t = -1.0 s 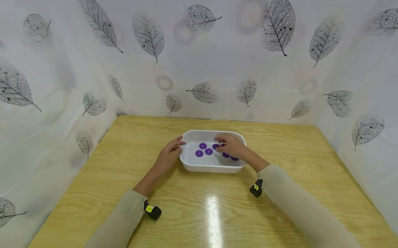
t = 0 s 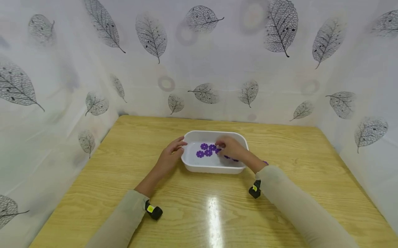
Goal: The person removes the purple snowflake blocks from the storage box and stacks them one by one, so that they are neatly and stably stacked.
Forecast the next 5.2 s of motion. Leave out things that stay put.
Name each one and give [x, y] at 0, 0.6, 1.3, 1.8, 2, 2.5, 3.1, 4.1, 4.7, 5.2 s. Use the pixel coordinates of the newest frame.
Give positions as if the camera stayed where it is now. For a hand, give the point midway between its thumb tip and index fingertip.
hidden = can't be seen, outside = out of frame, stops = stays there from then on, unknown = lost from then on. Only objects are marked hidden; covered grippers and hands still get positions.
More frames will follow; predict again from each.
purple snowflake block: [218, 150] [218, 151] [219, 150] [220, 151] [220, 151] [219, 151] [216, 148] [231, 145] [256, 147] [266, 153]
right hand: [216, 149] [217, 152] [216, 152] [217, 153] [217, 154] [217, 154] [215, 150] [229, 147] [254, 148] [265, 154]

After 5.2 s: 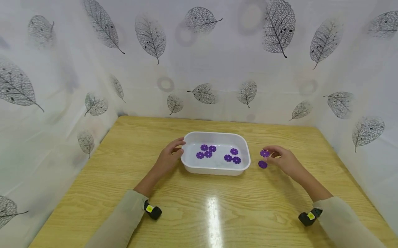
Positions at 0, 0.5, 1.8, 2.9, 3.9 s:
purple snowflake block: [265, 153] [264, 161] stops
right hand: [263, 154] [263, 161] [261, 165] [262, 152] [225, 148]

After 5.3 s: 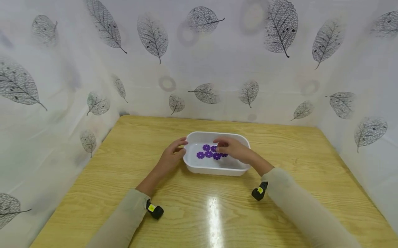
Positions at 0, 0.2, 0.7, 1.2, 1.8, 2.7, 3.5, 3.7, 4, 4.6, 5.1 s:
right hand: [215, 146] [218, 147] [223, 153] [221, 152] [222, 150] [223, 154] [221, 152] [221, 152] [222, 152] [221, 152] [219, 150]

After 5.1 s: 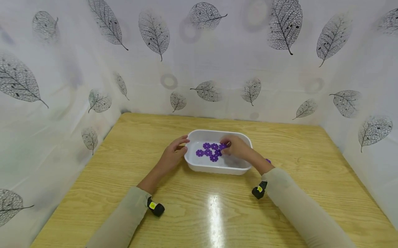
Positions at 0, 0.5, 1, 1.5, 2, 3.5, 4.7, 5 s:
purple snowflake block: [223, 146] [220, 144] [222, 142] [240, 142] [261, 146] [267, 161] stops
right hand: [220, 149] [218, 145] [220, 144] [238, 143] [259, 147] [266, 162] stops

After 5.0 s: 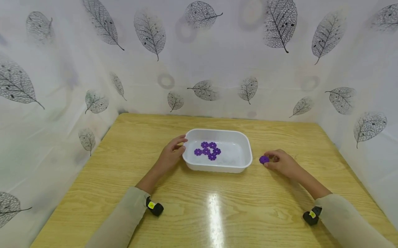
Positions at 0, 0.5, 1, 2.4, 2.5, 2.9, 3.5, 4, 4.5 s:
right hand: [264, 159] [264, 160] [264, 161] [263, 160] [263, 160] [264, 153] [239, 136] [219, 145] [217, 151]

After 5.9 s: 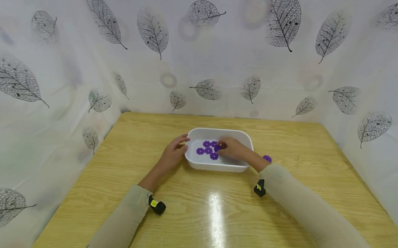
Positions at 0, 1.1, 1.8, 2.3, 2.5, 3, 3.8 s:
purple snowflake block: [218, 147] [231, 143] [253, 143] [267, 151] [270, 154] [268, 159] [266, 159]
right hand: [217, 150] [230, 145] [253, 144] [267, 151] [269, 154] [269, 158] [268, 158]

